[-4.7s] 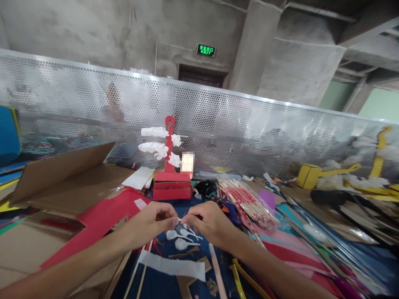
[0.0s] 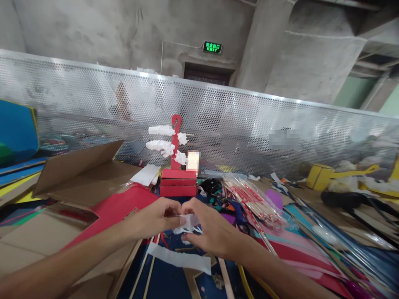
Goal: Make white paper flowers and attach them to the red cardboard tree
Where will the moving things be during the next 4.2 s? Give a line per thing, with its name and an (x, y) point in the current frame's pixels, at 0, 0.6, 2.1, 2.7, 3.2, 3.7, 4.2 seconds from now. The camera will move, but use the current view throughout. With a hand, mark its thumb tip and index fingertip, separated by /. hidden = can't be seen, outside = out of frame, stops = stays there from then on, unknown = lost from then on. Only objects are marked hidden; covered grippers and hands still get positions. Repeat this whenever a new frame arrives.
short white tissue strip: (188, 220) (182, 223) (187, 223) (193, 213) (192, 218) (177, 216) (178, 221)
left hand: (187, 220)/(183, 225) (186, 222)/(181, 230) (186, 226)/(182, 231) (188, 225)/(187, 224) (190, 218)/(194, 218) (184, 200)/(183, 199) (186, 204)/(186, 199)
right hand: (187, 236)/(183, 216) (191, 223)/(189, 224) (190, 219)/(187, 219) (191, 211)/(190, 209) (187, 218)/(186, 213) (184, 219)/(183, 217) (188, 221)/(185, 228)

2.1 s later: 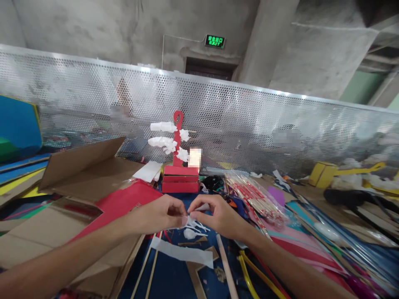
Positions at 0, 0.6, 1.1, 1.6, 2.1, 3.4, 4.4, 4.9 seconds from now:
short white tissue strip: (190, 218) (196, 209) (195, 214) (180, 212) (181, 216) (185, 218) stops
left hand: (189, 221)/(185, 226) (191, 221)/(190, 219) (193, 214)/(197, 214) (187, 196)/(185, 195) (189, 200)/(189, 195) (191, 206)/(189, 200) (191, 213)/(187, 216) (190, 213)/(185, 215)
right hand: (192, 215)/(190, 215) (194, 207)/(193, 205) (190, 213)/(189, 208) (186, 215)/(186, 213) (190, 217)/(188, 223) (188, 218)/(188, 223) (193, 218)/(196, 222) (190, 219)/(192, 212)

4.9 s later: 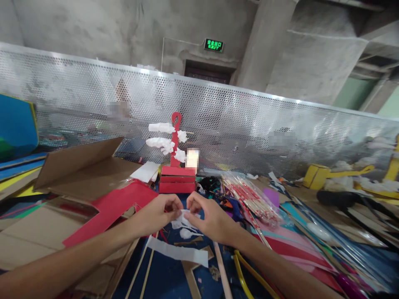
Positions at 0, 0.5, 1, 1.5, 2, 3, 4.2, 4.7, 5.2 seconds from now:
left hand: (186, 213)/(182, 215) (186, 213)/(182, 215) (186, 213)/(181, 214) (180, 213)/(178, 216) (180, 222)/(178, 226) (181, 223)/(180, 225) (182, 220)/(180, 225) (181, 221)/(179, 224) (185, 222)/(181, 224)
right hand: (186, 218)/(188, 212) (186, 223)/(184, 220) (186, 218)/(186, 215) (186, 214)/(184, 214) (184, 225)/(181, 225) (189, 226)/(183, 227) (189, 223)/(185, 225) (191, 223)/(187, 225) (188, 225)/(185, 226)

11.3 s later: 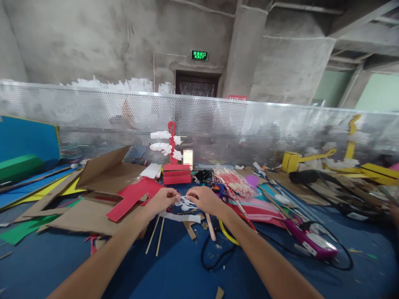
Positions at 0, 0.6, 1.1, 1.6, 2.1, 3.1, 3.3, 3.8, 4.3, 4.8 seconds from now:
long white tissue strip: (181, 218) (181, 218) (181, 218) (181, 218) (183, 216) (178, 209) (182, 203) (184, 200) stops
left hand: (181, 197)/(180, 201) (182, 198)/(180, 201) (181, 197)/(180, 200) (175, 212)/(173, 209) (178, 218)/(175, 215) (184, 203)/(180, 208) (183, 199)/(180, 204) (185, 197)/(180, 201) (185, 197)/(179, 201) (184, 194)/(182, 198)
right hand: (188, 197)/(188, 200) (191, 196)/(190, 202) (190, 198)/(191, 206) (195, 198)/(198, 201) (191, 206)/(191, 206) (187, 203)/(186, 196) (188, 197)/(186, 185) (186, 196)/(187, 178) (187, 196)/(186, 181) (187, 196)/(188, 182)

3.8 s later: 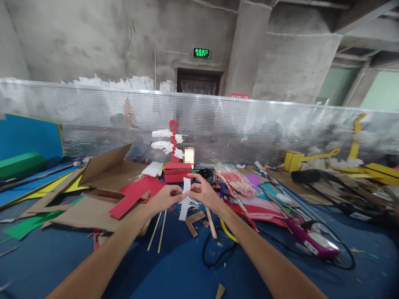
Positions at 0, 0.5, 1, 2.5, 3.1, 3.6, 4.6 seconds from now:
right hand: (188, 195)/(188, 177) (188, 195)/(187, 180) (188, 194)/(189, 181) (187, 194)/(187, 196) stops

